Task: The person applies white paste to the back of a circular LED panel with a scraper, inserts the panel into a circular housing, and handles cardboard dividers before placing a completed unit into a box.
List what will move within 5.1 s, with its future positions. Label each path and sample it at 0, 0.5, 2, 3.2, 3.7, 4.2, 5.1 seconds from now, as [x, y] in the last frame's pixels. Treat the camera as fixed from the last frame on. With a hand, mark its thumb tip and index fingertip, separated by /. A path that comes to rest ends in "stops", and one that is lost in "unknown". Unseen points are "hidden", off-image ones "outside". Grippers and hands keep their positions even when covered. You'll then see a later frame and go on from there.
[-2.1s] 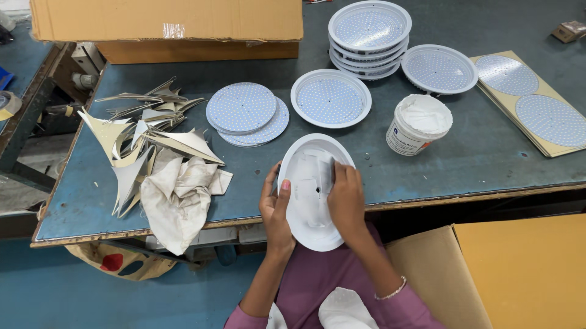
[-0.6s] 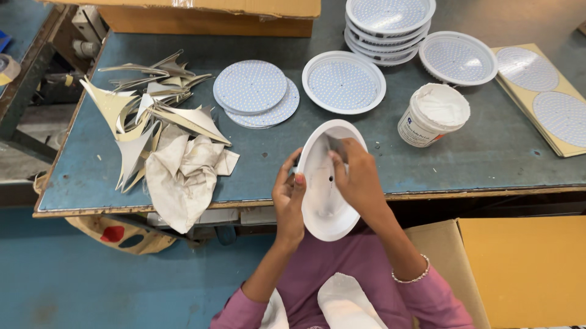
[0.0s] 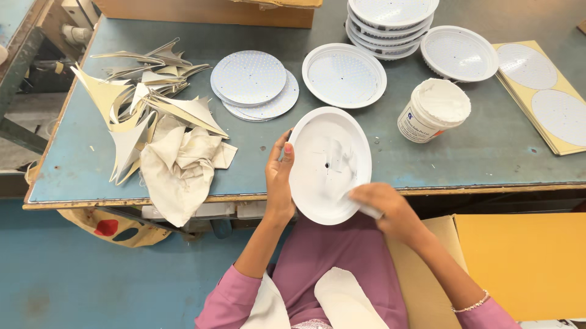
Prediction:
white circular housing: [328, 165] [332, 166] [307, 158] [310, 159] [310, 160] [318, 160] [321, 162]
flat metal scraper: [363, 207] [334, 204] [473, 70] [333, 152] [328, 173] [323, 146] [342, 180]
left hand: [288, 147]/[295, 132] [296, 149]/[298, 132] [264, 145]/[270, 132] [268, 146]/[272, 135] [270, 147]/[270, 137] [285, 150]/[278, 140] [298, 159]/[288, 149]
right hand: [368, 206]/[351, 189] [330, 215]/[329, 199] [475, 74]/[473, 67] [344, 171]/[333, 158] [339, 188]/[328, 178] [339, 156]/[324, 141] [345, 185]/[344, 176]

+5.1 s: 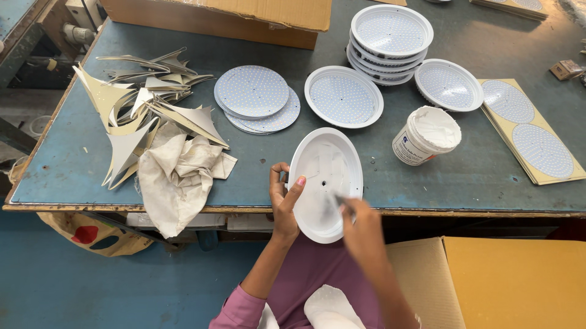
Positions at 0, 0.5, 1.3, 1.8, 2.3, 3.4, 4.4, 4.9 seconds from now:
white circular housing: [324, 185] [325, 188] [324, 183] [324, 183] [326, 183] [326, 182] [330, 166] [330, 166]
flat metal scraper: [341, 202] [340, 203] [355, 162] [317, 226] [346, 206] [350, 189] [433, 178] [499, 184]
left hand: [302, 180]/[292, 170] [301, 181]/[290, 171] [292, 175]/[291, 170] [286, 165]/[289, 166] [290, 165]/[292, 165] [292, 170]/[290, 169] [287, 141]/[271, 136] [284, 120]/[265, 104]
right hand: [344, 208]/[342, 199] [344, 210]/[337, 198] [348, 163]/[354, 169] [320, 225]/[304, 206] [350, 219]/[345, 203] [345, 199]/[346, 193] [422, 180]/[421, 173] [492, 184]/[499, 173]

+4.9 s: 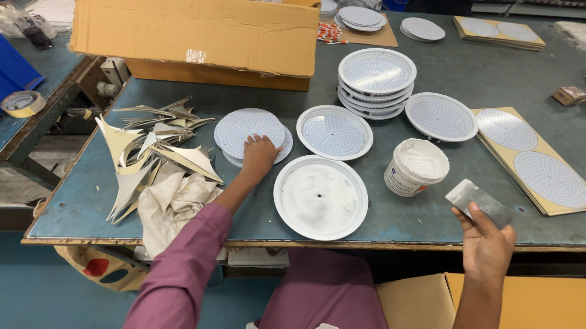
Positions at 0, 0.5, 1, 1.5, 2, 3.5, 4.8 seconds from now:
flat metal scraper: [479, 204] [369, 200] [366, 202] [327, 209] stops
circular LED panel: [249, 133] [224, 132] [210, 206] [157, 250] [125, 243] [179, 223] [167, 233]
bunch of star-shaped cardboard dividers: [189, 159] [189, 159] [189, 159] [189, 159] [184, 146] [272, 200] [286, 239]
left hand: [280, 148]/[263, 134] [180, 116]/[188, 142] [162, 205]/[189, 209] [117, 267]/[142, 243] [111, 281]/[115, 253] [169, 232]/[179, 220] [173, 238]/[191, 224]
right hand: [476, 205]/[483, 193] [368, 198]/[367, 202] [380, 191]/[393, 192] [251, 202]/[249, 208] [185, 161]/[190, 133] [262, 198]/[266, 186] [272, 245]/[279, 229]

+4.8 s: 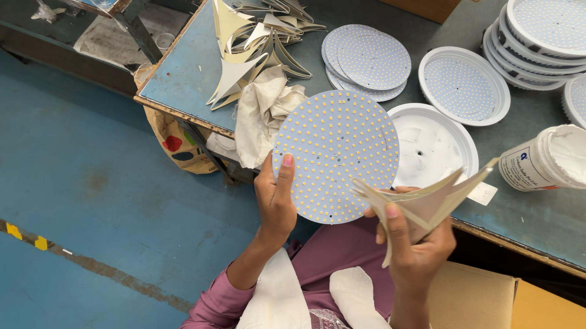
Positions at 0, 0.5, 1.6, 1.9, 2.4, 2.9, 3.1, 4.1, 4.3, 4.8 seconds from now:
circular LED panel: [336, 156] [338, 160] [350, 166] [348, 165] [352, 168] [348, 163] [350, 163] [361, 209] [359, 207] [354, 172]
bunch of star-shaped cardboard dividers: [419, 206] [395, 204] [402, 204] [401, 203] [392, 202] [418, 196] [418, 195] [404, 191] [401, 196] [420, 216]
left hand: [285, 157]/[300, 148] [293, 161]/[305, 160] [310, 161]/[316, 154] [307, 162]/[315, 151] [308, 162]/[318, 159] [303, 159]/[314, 161] [309, 158]/[310, 155] [340, 196]/[339, 189] [338, 192]/[338, 187] [325, 166]/[319, 150]
right hand: [393, 204]/[402, 189] [372, 203]/[383, 189] [374, 205]/[384, 193] [373, 204]/[383, 191] [363, 203]/[377, 189] [391, 195]/[397, 183] [400, 195]/[401, 181] [385, 192]/[389, 177] [377, 200]/[388, 185] [397, 216]/[407, 202]

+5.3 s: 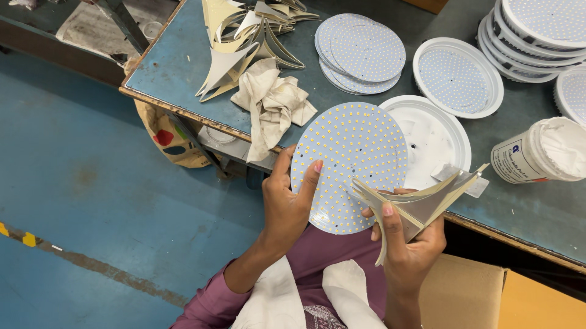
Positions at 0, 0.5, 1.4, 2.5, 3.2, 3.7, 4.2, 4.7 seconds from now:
circular LED panel: [349, 168] [348, 165] [257, 148] [365, 159] [415, 222] [430, 225] [430, 225] [386, 187]
bunch of star-shaped cardboard dividers: [414, 208] [428, 218] [343, 96] [282, 77] stops
left hand: [319, 162]/[313, 149] [317, 162]/[310, 146] [208, 152]/[214, 143] [312, 154]/[313, 137] [366, 173]/[400, 178] [383, 177]/[424, 186] [375, 193]/[432, 211] [338, 174]/[378, 163]
right hand: [389, 206]/[399, 193] [399, 212]/[415, 201] [338, 98]/[349, 81] [364, 196]/[372, 175] [547, 256]/[555, 260] [483, 233]/[481, 225] [499, 227]/[485, 221] [557, 233]/[537, 220]

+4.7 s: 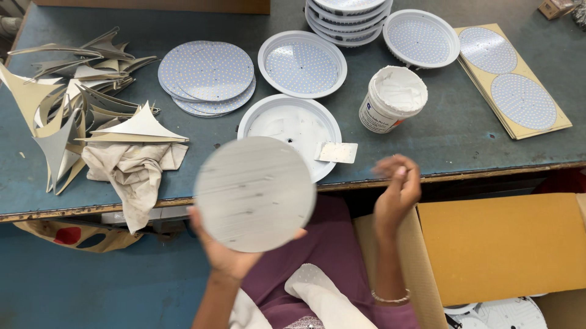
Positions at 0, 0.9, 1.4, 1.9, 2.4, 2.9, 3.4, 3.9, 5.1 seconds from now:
flat metal scraper: [336, 153] [407, 67] [407, 74] [424, 57] [322, 121] [273, 161] [305, 149] [308, 158] [326, 149]
circular LED panel: [255, 194] [236, 169] [265, 162] [297, 149] [306, 147] [294, 151] [303, 166] [307, 168] [299, 169]
left hand: [190, 210]/[246, 173] [173, 186]/[226, 148] [205, 170]/[257, 140] [245, 149]/[292, 130] [260, 146]/[301, 126] [253, 161]/[292, 145] [269, 170]/[307, 156] [273, 170]/[310, 159] [254, 164]/[298, 148]
right hand: [406, 164]/[394, 158] [409, 68]/[406, 57] [409, 73]/[402, 68] [433, 53]/[430, 45] [333, 133]/[327, 115] [293, 195]/[273, 170] [309, 155]/[290, 134] [321, 160]/[302, 145] [339, 157]/[326, 142]

